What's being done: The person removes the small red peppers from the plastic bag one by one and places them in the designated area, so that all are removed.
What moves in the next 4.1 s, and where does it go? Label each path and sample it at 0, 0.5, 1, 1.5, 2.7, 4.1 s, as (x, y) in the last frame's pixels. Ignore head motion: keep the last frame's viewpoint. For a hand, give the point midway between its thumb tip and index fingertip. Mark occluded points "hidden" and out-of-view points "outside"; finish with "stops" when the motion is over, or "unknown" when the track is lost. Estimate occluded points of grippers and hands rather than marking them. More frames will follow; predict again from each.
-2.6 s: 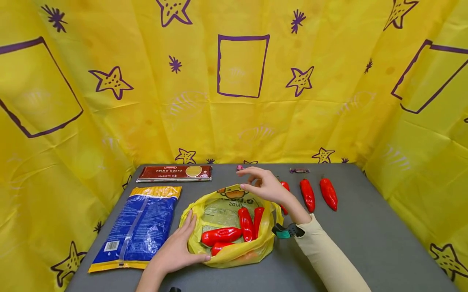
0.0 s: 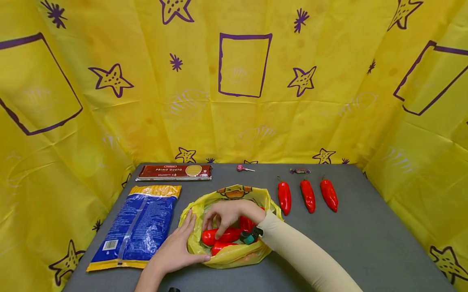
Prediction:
small red pepper: (221, 235) (221, 235) (224, 233) (231, 228) (255, 205) (335, 197)
right hand: (206, 238) (206, 236) (208, 235) (214, 229) (244, 195) (333, 184)

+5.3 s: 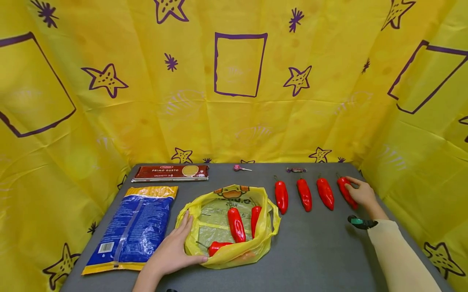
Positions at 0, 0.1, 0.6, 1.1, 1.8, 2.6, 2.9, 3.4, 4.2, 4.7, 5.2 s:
right hand: (347, 181) (346, 181) (346, 180) (345, 178) (318, 165) (266, 177) (248, 180) (223, 192) (205, 214) (207, 238) (213, 249)

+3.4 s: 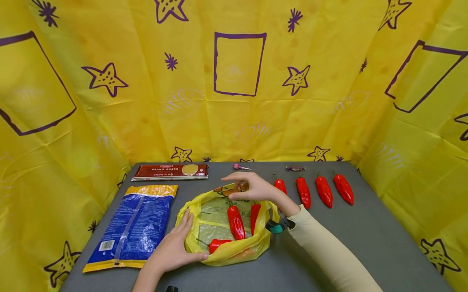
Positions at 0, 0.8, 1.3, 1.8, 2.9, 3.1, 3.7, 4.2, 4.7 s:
small red pepper: (219, 244) (219, 244) (219, 244) (221, 245) (221, 245) (222, 244) (226, 233) (228, 216) (254, 204)
right hand: (223, 190) (205, 212) (207, 236) (213, 247) (214, 246) (212, 244) (210, 230) (217, 207) (247, 193)

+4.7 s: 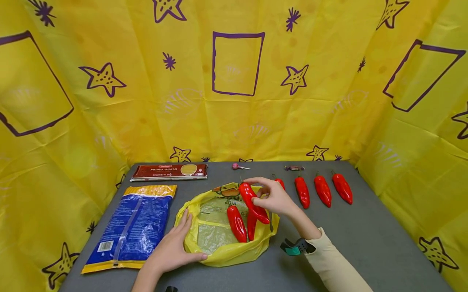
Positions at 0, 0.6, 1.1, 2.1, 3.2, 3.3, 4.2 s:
small red pepper: (253, 204) (290, 210) (297, 222) (296, 225) stops
right hand: (246, 193) (287, 199) (294, 210) (293, 214) (295, 210) (296, 209) (256, 190)

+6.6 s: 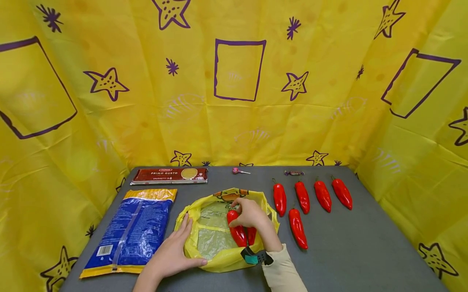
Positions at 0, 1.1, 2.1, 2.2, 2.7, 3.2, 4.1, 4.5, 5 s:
small red pepper: (237, 228) (234, 225) (227, 206) (227, 205) (232, 207) (246, 214) (302, 219) (321, 223) (323, 232)
right hand: (228, 220) (226, 215) (221, 191) (222, 191) (226, 192) (240, 201) (299, 204) (318, 210) (318, 219)

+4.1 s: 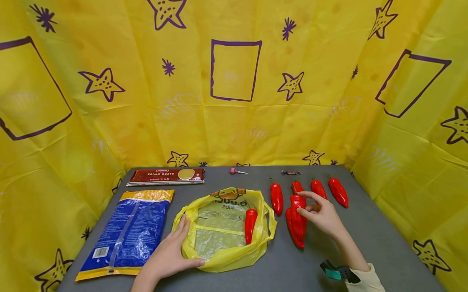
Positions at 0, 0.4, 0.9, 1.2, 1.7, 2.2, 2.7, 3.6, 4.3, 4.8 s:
small red pepper: (298, 217) (318, 221) (319, 231) stops
right hand: (295, 203) (315, 208) (315, 218) (315, 219) (316, 217) (319, 213) (314, 209) (279, 195) (249, 189) (237, 186)

